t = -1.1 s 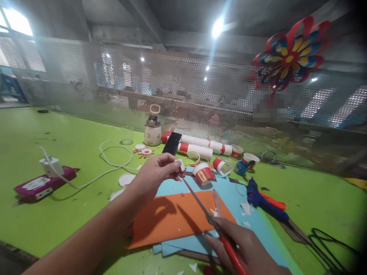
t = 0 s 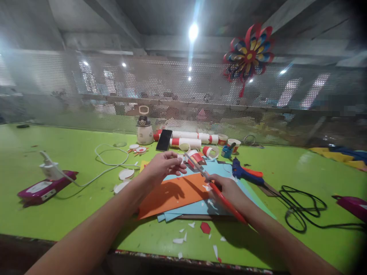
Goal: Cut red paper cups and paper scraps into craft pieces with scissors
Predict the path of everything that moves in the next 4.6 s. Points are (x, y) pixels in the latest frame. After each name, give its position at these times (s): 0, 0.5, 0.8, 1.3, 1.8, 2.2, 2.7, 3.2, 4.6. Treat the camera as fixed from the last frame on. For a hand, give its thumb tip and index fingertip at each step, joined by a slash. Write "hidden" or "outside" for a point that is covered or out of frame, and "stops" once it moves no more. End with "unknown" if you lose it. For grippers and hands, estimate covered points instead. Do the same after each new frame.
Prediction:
red-handled scissors: (210, 182) (214, 176) (211, 185) (221, 191) (222, 194) (223, 195) stops
small white paper piece: (181, 158) (171, 149) (164, 145) (159, 146) (157, 148) (134, 138) (138, 136) (136, 137) (114, 136)
orange sheet: (175, 194) (175, 194) (175, 194) (175, 194) (175, 194) (175, 194) (167, 195) (169, 207) (170, 204)
left hand: (185, 160)/(180, 160) (174, 151)/(173, 152) (167, 147)/(166, 148) (163, 149)/(161, 149) (162, 149)/(159, 149) (138, 138)/(136, 138) (141, 137)/(139, 137) (139, 138)/(138, 138) (117, 137)/(116, 137)
right hand: (204, 188)/(205, 184) (207, 182)/(206, 177) (208, 190)/(207, 183) (221, 198)/(218, 189) (227, 195)/(219, 188) (165, 186)/(164, 174) (171, 191)/(169, 181) (167, 188)/(164, 184) unknown

